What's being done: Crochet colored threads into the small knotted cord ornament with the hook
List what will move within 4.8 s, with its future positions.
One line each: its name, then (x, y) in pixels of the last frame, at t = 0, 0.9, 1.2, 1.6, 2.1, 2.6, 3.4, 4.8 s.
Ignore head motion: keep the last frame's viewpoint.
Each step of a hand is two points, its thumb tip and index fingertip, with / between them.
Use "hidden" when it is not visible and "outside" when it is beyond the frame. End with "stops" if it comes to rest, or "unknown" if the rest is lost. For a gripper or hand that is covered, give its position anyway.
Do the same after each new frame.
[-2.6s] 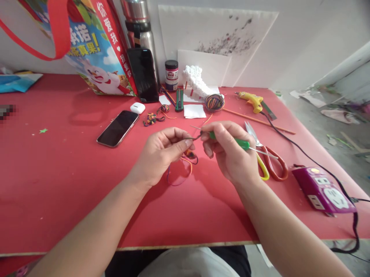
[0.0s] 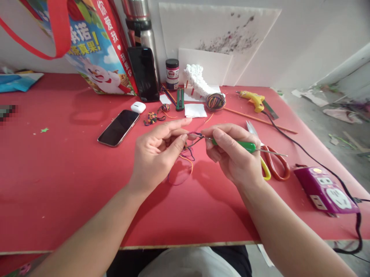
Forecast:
green-handled crochet hook: (235, 144) (229, 156) (228, 154) (211, 154) (221, 143) (228, 136) (228, 135) (226, 138)
small multicolored knotted cord ornament: (187, 148) (188, 145) (190, 145) (188, 145) (188, 141) (196, 138) (196, 147) (196, 141)
left hand: (191, 135)/(192, 122) (190, 136)/(190, 121) (194, 135)/(187, 119) (192, 136)/(186, 123) (192, 132)/(182, 132) (189, 134)/(184, 134) (197, 147)/(195, 133) (193, 139)/(194, 142)
right hand: (212, 130)/(205, 135) (204, 139)/(192, 143) (202, 139)/(194, 138) (192, 147)/(184, 135) (199, 136)/(192, 135) (203, 128)/(200, 131) (205, 128)/(202, 132) (202, 131)/(198, 133)

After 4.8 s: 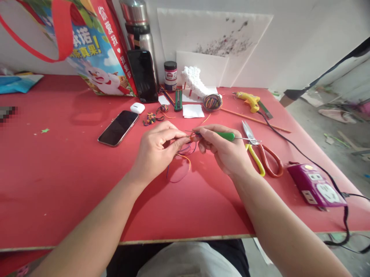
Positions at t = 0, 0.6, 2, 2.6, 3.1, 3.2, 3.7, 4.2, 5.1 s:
green-handled crochet hook: (221, 136) (217, 139) (216, 141) (209, 130) (213, 134) (213, 135) (205, 130) (216, 138) (219, 138)
small multicolored knotted cord ornament: (193, 139) (187, 142) (185, 148) (180, 149) (183, 150) (184, 151) (179, 148) (182, 147) (183, 146)
left hand: (190, 138)/(191, 141) (185, 129)/(180, 135) (193, 132)/(187, 139) (186, 134)/(180, 141) (191, 135)/(183, 143) (191, 137)/(184, 145) (182, 135)/(179, 139) (189, 131)/(182, 139) (191, 135)/(186, 133)
right hand: (198, 130)/(195, 132) (194, 134)/(190, 137) (188, 139)/(192, 138) (187, 144)/(190, 145) (181, 144)/(192, 148) (183, 143)/(193, 147) (186, 140)/(192, 132) (196, 133)/(195, 134) (200, 133)/(198, 134)

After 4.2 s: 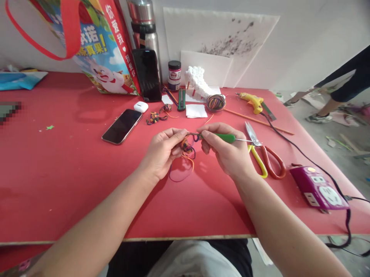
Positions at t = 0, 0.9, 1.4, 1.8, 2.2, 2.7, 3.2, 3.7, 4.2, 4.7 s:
green-handled crochet hook: (220, 138) (224, 138) (226, 140) (228, 139) (230, 137) (232, 135) (234, 134) (232, 136) (235, 136) (237, 136)
small multicolored knotted cord ornament: (186, 146) (187, 145) (188, 146) (184, 148) (187, 150) (194, 158) (196, 162) (201, 156) (202, 158) (194, 161)
left hand: (194, 130)/(187, 138) (195, 134)/(190, 132) (193, 135)/(189, 136) (192, 136)/(189, 138) (197, 136)/(194, 130) (208, 137)/(206, 145) (215, 149)/(202, 151) (207, 151)/(201, 154) (210, 156)/(195, 161) (206, 151)/(191, 152)
right hand: (201, 133)/(199, 133) (204, 133)/(202, 133) (205, 135)/(203, 136) (206, 136)/(204, 137) (209, 128)/(207, 129) (213, 124)/(210, 122) (216, 122)/(213, 120) (210, 125)/(206, 125) (213, 126)/(209, 122) (215, 125)/(210, 122)

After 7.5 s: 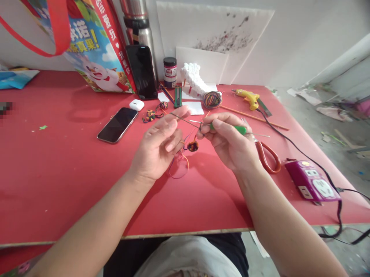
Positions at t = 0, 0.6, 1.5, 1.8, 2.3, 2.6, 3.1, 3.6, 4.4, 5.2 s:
green-handled crochet hook: (229, 128) (231, 129) (225, 130) (227, 127) (230, 133) (234, 135) (233, 137) (233, 137) stops
small multicolored knotted cord ornament: (193, 146) (190, 147) (193, 153) (194, 156) (191, 157) (190, 158) (186, 157) (185, 155) (185, 155) (188, 157)
left hand: (185, 120)/(189, 118) (197, 138)/(196, 124) (204, 142)/(195, 120) (205, 147)/(198, 119) (201, 155)/(207, 122) (201, 155)/(212, 135) (197, 152)/(208, 135) (194, 148)/(203, 130) (193, 148)/(202, 130) (199, 149)/(203, 125)
right hand: (211, 121)/(208, 121) (214, 119)/(211, 121) (211, 121)/(206, 120) (213, 117)/(210, 118) (213, 130)/(211, 135) (214, 135)/(212, 142) (212, 136)/(210, 141) (211, 136)/(208, 141) (210, 137)/(208, 140) (206, 135)/(203, 138)

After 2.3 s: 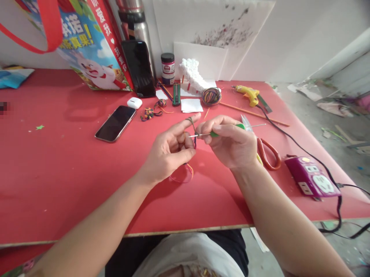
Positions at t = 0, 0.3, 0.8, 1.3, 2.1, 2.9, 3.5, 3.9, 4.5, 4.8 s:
green-handled crochet hook: (228, 130) (232, 131) (231, 134) (232, 134) (232, 135) (230, 136) (236, 130) (235, 130) (235, 131) (234, 134)
small multicolored knotted cord ornament: (189, 155) (188, 156) (184, 155) (183, 153) (183, 153) (185, 155) (193, 150) (193, 151) (191, 146) (196, 154)
left hand: (199, 153)/(205, 119) (199, 153)/(210, 132) (195, 150)/(206, 132) (192, 145)/(201, 127) (191, 146)/(200, 127) (197, 147)/(201, 122) (203, 143)/(199, 125) (202, 142)/(199, 126) (198, 138)/(196, 121) (198, 144)/(201, 124)
right hand: (211, 127)/(209, 132) (212, 133)/(210, 139) (210, 133)/(208, 138) (209, 134)/(206, 139) (208, 134)/(206, 138) (204, 132)/(200, 135) (213, 122)/(211, 125) (213, 119)/(211, 123) (211, 123)/(209, 127) (211, 129)/(208, 133)

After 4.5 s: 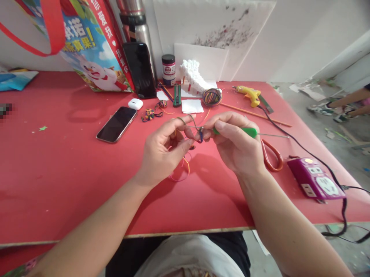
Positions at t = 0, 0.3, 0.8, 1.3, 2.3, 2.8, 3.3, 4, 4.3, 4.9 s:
green-handled crochet hook: (235, 132) (235, 135) (235, 133) (236, 133) (232, 140) (233, 139) (235, 129) (237, 126) (233, 133) (222, 130)
small multicolored knotted cord ornament: (191, 147) (196, 155) (204, 167) (196, 154) (195, 156) (194, 156) (195, 154) (189, 159) (185, 154) (180, 152)
left hand: (198, 139)/(196, 122) (198, 145)/(201, 125) (208, 157)/(211, 136) (205, 151)/(201, 126) (198, 153)/(201, 136) (206, 153)/(203, 141) (206, 143)/(205, 126) (201, 146)/(201, 117) (195, 146)/(199, 116) (189, 141)/(191, 112)
right hand: (211, 123)/(209, 127) (211, 129)/(208, 134) (213, 130)/(211, 136) (212, 129)/(209, 135) (203, 140)/(200, 148) (205, 137)/(203, 145) (217, 124)/(213, 132) (221, 118)/(218, 126) (210, 129)/(207, 134) (198, 122)/(192, 127)

